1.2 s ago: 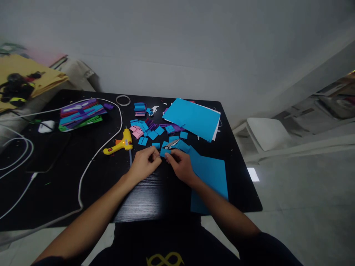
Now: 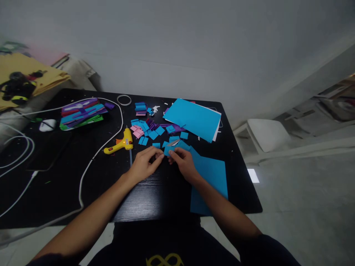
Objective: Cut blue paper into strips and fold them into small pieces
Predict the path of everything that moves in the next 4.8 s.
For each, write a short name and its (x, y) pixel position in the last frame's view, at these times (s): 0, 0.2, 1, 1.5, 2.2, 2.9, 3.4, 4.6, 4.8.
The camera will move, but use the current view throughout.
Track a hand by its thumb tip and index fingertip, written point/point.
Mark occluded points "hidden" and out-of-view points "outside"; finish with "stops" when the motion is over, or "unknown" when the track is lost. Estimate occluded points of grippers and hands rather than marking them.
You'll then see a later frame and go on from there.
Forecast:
left hand: (163, 155)/(163, 156) (162, 156)/(161, 159) (163, 155)/(159, 162) (163, 155)/(159, 162) (164, 155)/(161, 159) (163, 160)/(158, 165) (164, 161)/(157, 166) (164, 155)/(158, 162) (164, 154)/(158, 162)
right hand: (168, 150)/(170, 158) (167, 151)/(170, 159) (162, 157)/(165, 162) (165, 155)/(168, 159) (166, 153)/(167, 156) (165, 157)/(166, 158) stops

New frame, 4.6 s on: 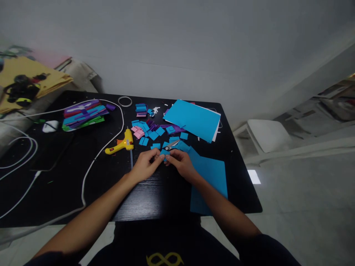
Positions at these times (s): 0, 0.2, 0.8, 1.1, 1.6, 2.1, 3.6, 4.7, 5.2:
small folded blue paper piece: (165, 154) (164, 156) (164, 153) (163, 153) (163, 156) (165, 154) (133, 116) stops
long blue paper strip: (196, 195) (196, 195) (196, 195) (196, 195) (196, 195) (196, 195) (196, 195) (202, 157) (201, 149)
right hand: (164, 156)/(166, 159) (163, 157)/(166, 161) (164, 156)/(168, 161) (164, 157)/(167, 161) (165, 157)/(165, 156) (165, 156)/(167, 152) (166, 152)/(167, 159) (201, 166)/(200, 149) (206, 153)/(202, 150)

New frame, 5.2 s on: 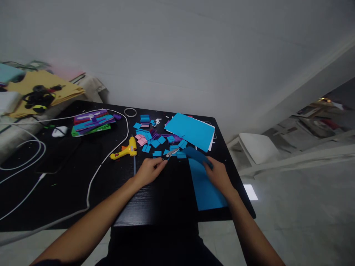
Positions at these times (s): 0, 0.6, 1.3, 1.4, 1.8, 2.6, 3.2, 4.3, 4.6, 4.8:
long blue paper strip: (199, 157) (156, 170) (158, 177) (156, 179) (150, 176) (155, 180) (153, 183) (149, 180) stops
left hand: (166, 161)/(159, 171) (155, 157)/(164, 155) (169, 170)/(171, 172) (161, 157)/(170, 173) (158, 150)/(170, 171) (172, 167)/(169, 168) (169, 161)/(167, 169) (166, 159)/(163, 165) stops
right hand: (203, 161)/(199, 158) (159, 167)/(155, 165) (169, 156)/(171, 162) (169, 155)/(172, 162) (170, 155)/(172, 161) (167, 157)/(170, 162) (167, 159)/(167, 157) (165, 163)/(166, 158) stops

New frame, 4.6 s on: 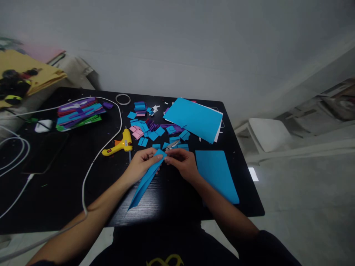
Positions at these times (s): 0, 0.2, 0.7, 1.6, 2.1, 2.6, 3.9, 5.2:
right hand: (164, 160)/(165, 153) (164, 160)/(165, 155) (163, 161)/(164, 157) (162, 163)/(165, 158) (162, 162)/(165, 158) (162, 162)/(164, 158) (164, 158)/(164, 155) (166, 159)/(167, 163)

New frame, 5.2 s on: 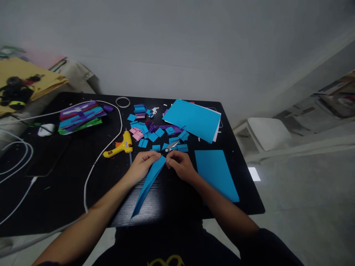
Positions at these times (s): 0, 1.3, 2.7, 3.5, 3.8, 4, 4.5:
long blue paper strip: (149, 183) (153, 181) (165, 188) (168, 189) (171, 188) stops
left hand: (162, 155)/(162, 163) (166, 159)/(164, 163) (164, 163)/(157, 166) (167, 164)/(159, 170) (167, 163)/(160, 171) (167, 164)/(162, 169) (163, 159)/(162, 156)
right hand: (166, 160)/(167, 163) (168, 156)/(171, 161) (162, 164)/(162, 160) (163, 159)/(164, 154) stops

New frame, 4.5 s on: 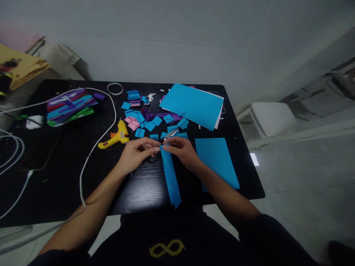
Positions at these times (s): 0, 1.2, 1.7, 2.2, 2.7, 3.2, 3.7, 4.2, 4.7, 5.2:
long blue paper strip: (170, 177) (174, 176) (177, 174) (179, 173) (179, 173) (179, 173) (180, 173) (179, 172) (178, 173) (174, 175)
left hand: (161, 149)/(160, 145) (162, 151)/(162, 147) (162, 152)/(163, 148) (163, 153)/(163, 148) (163, 152)/(163, 148) (163, 152)/(163, 149) (162, 153)/(163, 150) (162, 152)/(163, 150) (158, 147)/(157, 152) (156, 151)/(156, 155)

